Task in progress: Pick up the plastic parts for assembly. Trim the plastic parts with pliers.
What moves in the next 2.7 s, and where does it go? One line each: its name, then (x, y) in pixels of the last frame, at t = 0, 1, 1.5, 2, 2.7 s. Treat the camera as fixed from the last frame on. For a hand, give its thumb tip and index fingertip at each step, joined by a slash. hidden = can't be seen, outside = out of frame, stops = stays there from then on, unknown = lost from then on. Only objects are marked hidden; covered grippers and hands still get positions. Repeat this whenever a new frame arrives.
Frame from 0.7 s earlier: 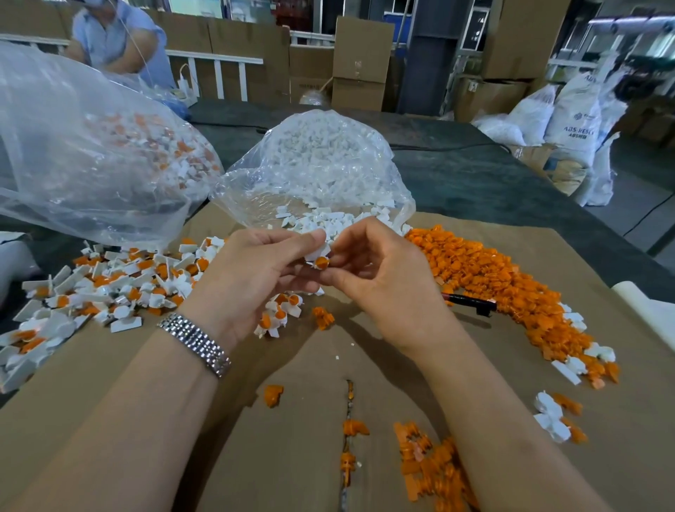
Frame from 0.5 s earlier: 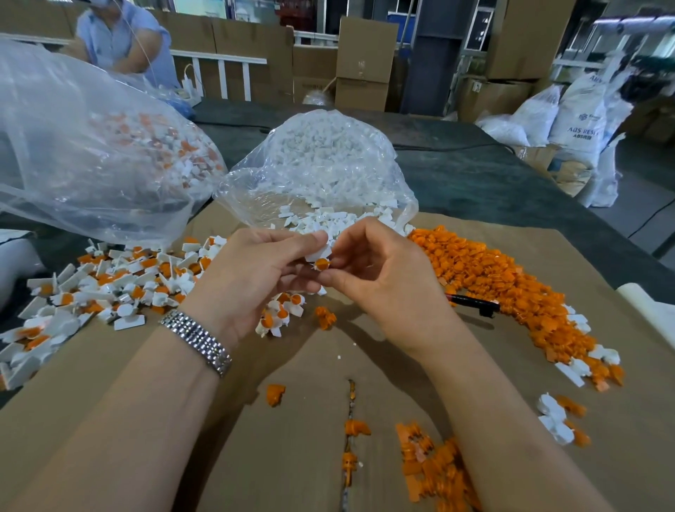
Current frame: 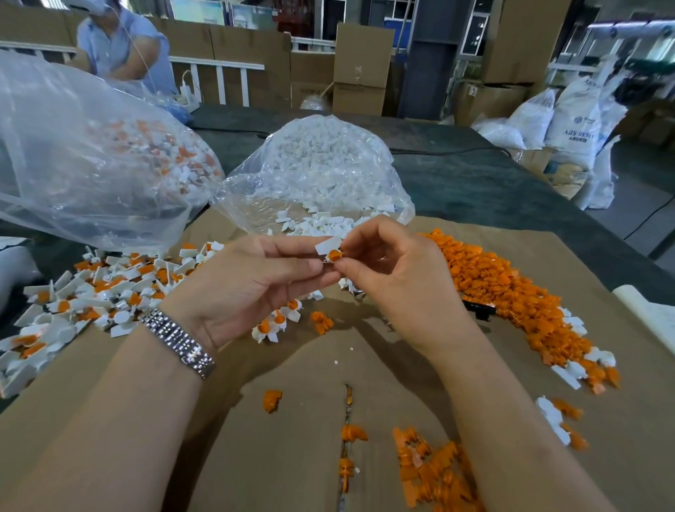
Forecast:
small white plastic part with orange insert: (330, 250) (333, 241) (339, 230) (331, 225) (331, 240)
left hand: (318, 275)/(339, 255) (323, 253)/(341, 249) (324, 245)/(337, 231) (319, 237)/(335, 231) (315, 248)/(332, 235)
right hand: (336, 263)/(344, 251) (342, 253)/(338, 244) (342, 235)/(347, 233) (341, 239)/(339, 231) (400, 235)/(399, 211)

